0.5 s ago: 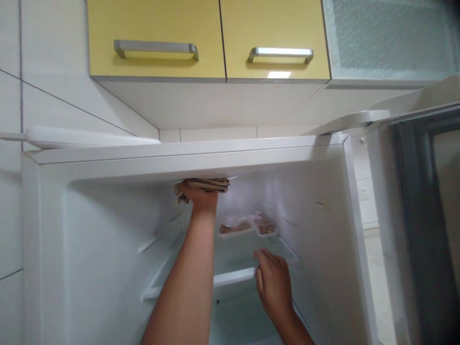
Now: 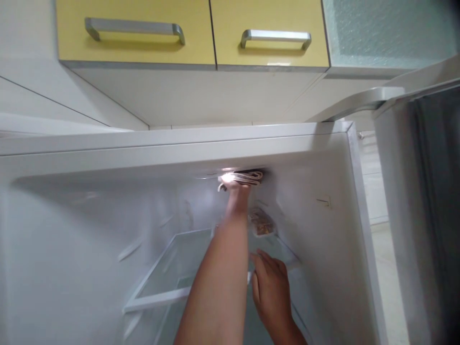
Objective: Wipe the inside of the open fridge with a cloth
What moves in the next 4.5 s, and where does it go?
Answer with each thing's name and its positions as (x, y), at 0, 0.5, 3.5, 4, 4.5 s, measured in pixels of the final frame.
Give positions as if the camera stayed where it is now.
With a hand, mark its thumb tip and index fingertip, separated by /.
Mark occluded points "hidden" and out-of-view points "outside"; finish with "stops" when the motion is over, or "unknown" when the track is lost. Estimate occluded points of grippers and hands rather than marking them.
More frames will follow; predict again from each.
brown patterned cloth: (242, 178) (180, 187) outside outside outside
left hand: (221, 170)/(241, 162) (158, 179)/(172, 168) outside unknown
right hand: (261, 274)/(248, 258) (261, 271)/(249, 258) outside unknown

